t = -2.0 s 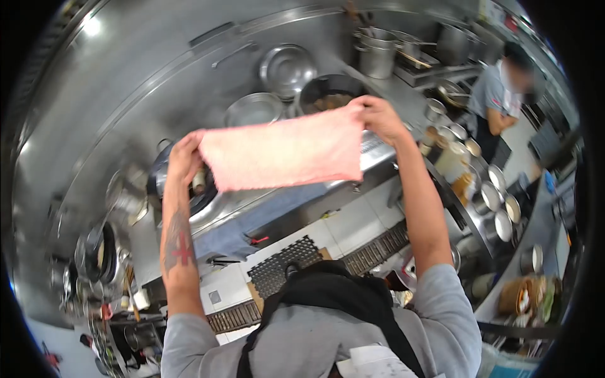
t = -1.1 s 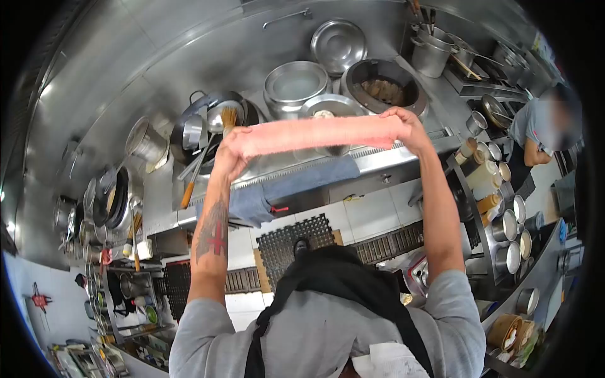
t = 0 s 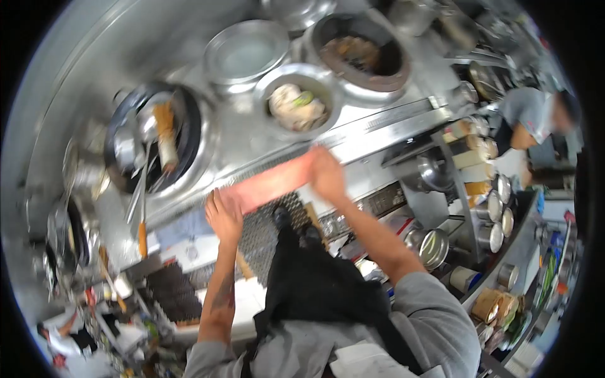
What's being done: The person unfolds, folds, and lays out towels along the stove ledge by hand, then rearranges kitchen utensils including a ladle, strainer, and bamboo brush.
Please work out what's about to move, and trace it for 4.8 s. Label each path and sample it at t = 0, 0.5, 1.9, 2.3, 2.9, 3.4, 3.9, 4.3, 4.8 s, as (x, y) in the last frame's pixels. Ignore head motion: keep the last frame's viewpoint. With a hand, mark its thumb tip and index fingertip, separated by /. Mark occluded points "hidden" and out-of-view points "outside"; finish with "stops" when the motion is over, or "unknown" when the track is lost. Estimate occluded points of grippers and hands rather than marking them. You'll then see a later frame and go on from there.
pink towel: (270, 184) (270, 178) (304, 155) stops
beige towel with red print: (294, 109) (294, 109) (290, 92) (450, 133) (426, 304) (395, 301) (331, 327) (274, 331) (221, 328)
steel mixing bowl: (298, 102) (298, 102) (309, 97) (355, 117) (413, 245) (428, 258) (369, 314) (284, 348) (229, 348)
left hand: (241, 203)/(215, 190) (257, 216)/(236, 187) (281, 111)/(278, 109) (304, 122)/(302, 110) (397, 220)/(398, 207) (425, 230)/(431, 227) (418, 215)/(429, 200) (398, 267)/(416, 264) (344, 306)/(356, 308)
right hand: (310, 168)/(314, 150) (316, 193)/(308, 161) (294, 109)/(301, 103) (493, 149)/(493, 146) (432, 303)/(442, 292) (416, 282)/(405, 283) (351, 328)/(342, 335) (262, 346)/(253, 343) (217, 339)/(213, 332)

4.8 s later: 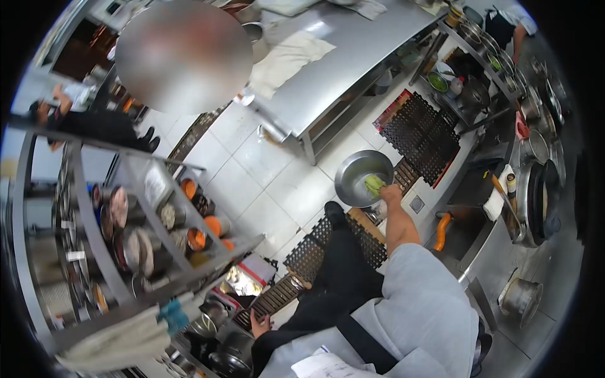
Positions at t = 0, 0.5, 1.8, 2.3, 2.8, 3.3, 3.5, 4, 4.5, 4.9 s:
beige towel with red print: (381, 209) (348, 148) (246, 285) (247, 324) (251, 313) (237, 313) (233, 332) (202, 374) outside (226, 351)
steel mixing bowl: (364, 179) (349, 121) hidden hidden hidden hidden hidden hidden hidden hidden
left hand: (265, 314)/(252, 308) (265, 295)/(258, 292) (257, 299)/(238, 291) (236, 326)/(235, 322) (239, 313)/(239, 310) (225, 316)/(215, 314) (212, 337)/(206, 332) (181, 375)/(183, 371) outside (192, 355)/(194, 351)
right hand: (382, 187)/(389, 189) (354, 132)/(356, 140) (244, 274)/(226, 261) (316, 233)/(314, 226) (360, 216)/(360, 217) (242, 305)/(234, 298) (219, 319)/(216, 315) (184, 374)/(177, 363) (141, 335)/(139, 332) (197, 339)/(181, 333)

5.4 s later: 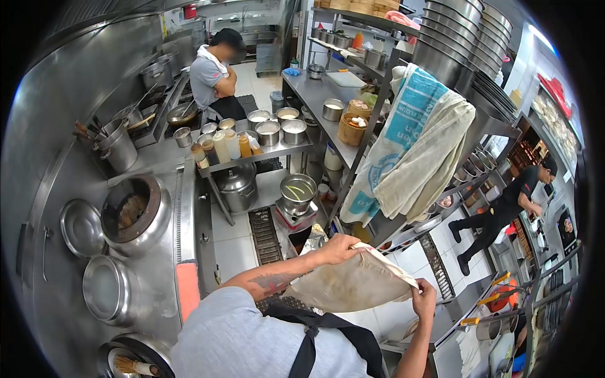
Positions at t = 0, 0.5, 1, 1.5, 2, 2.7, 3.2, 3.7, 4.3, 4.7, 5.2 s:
beige towel with red print: (354, 283) (364, 290) (358, 307) (374, 316) outside hidden (481, 362) (499, 356) (493, 330) (470, 331) (470, 344)
left hand: (364, 250)/(365, 245) (359, 266)/(354, 269) (363, 313)/(367, 299) (383, 311)/(379, 309) (497, 365)/(497, 359) (521, 356)/(527, 352) (470, 350)/(469, 351) (527, 323)/(528, 323) (517, 292)/(510, 292) (490, 320)/(497, 304) (497, 306)/(493, 302)
right hand: (414, 284)/(413, 283) (400, 286)/(399, 289) (367, 301)/(365, 298) (439, 333)/(443, 332) outside unknown

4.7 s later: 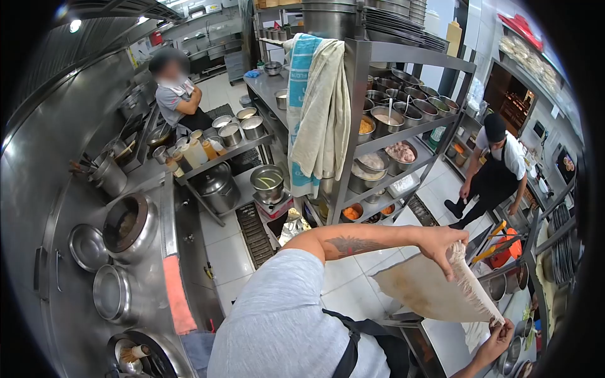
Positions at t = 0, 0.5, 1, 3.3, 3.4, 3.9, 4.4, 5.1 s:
beige towel with red print: (438, 288) (443, 305) (442, 302) (447, 354) (453, 355) hidden (477, 337) (477, 334)
left hand: (452, 271)/(459, 250) (459, 252)/(455, 248) (458, 256)/(454, 253) (492, 313)/(496, 314) (487, 308)/(490, 310) unknown
right hand: (501, 324)/(502, 320) (504, 330)/(505, 327) (501, 334)/(501, 332) outside outside unknown

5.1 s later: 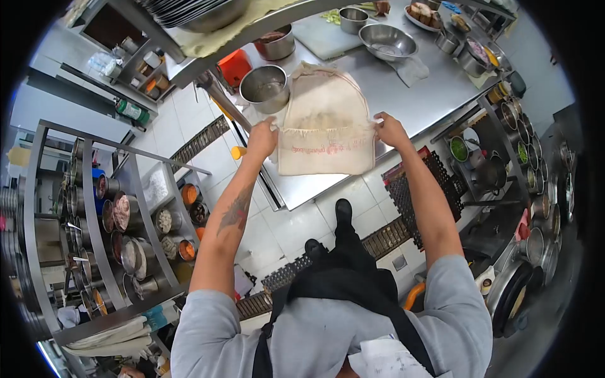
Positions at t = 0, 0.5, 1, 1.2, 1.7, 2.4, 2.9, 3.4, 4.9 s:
beige towel with red print: (326, 123) (327, 120) (329, 128) (334, 130) (334, 119) (335, 127) (333, 134) (332, 135) (334, 141)
left hand: (277, 135)/(276, 127) (287, 175)/(282, 175) (316, 127)/(315, 122) (318, 92)/(320, 87) (302, 77)/(302, 70) (295, 81)/(298, 77) (284, 113)/(283, 114) (282, 106)/(280, 109) (291, 196)/(293, 191)
right hand: (373, 130)/(374, 128) (368, 167)/(369, 170) (362, 108)/(367, 107) (350, 87)/(353, 83) (369, 66)/(371, 66) (369, 77)/(369, 79) (375, 100)/(375, 97) (369, 94)/(372, 92) (375, 180)/(379, 179)

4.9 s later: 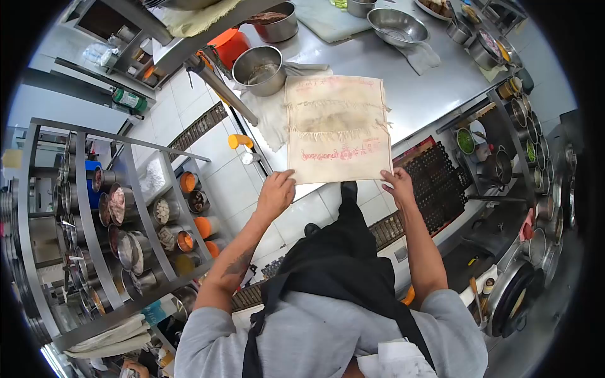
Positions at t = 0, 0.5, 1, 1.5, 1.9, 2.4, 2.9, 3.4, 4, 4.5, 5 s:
beige towel with red print: (338, 129) (337, 117) (339, 112) (339, 114) (340, 122) (339, 124) (338, 120) (339, 120) (337, 101) (319, 82) (201, 260)
left hand: (292, 188)/(294, 183) (286, 131)/(286, 127) (316, 160)/(308, 131) (291, 85)/(291, 82) (284, 117)/(287, 113) (288, 103)/(283, 103) (305, 129)/(300, 105) (291, 155)/(294, 148) (311, 121)/(314, 102) (309, 116)/(300, 101) (196, 305)/(197, 295)
right hand: (382, 172)/(387, 170) (387, 126)/(391, 126) (370, 158)/(378, 125) (380, 84)/(379, 80) (387, 117)/(385, 115) (379, 105)/(387, 107) (374, 121)/(374, 95) (389, 144)/(390, 138) (372, 117)/(368, 96) (353, 59)/(350, 52) (188, 186)/(193, 179)

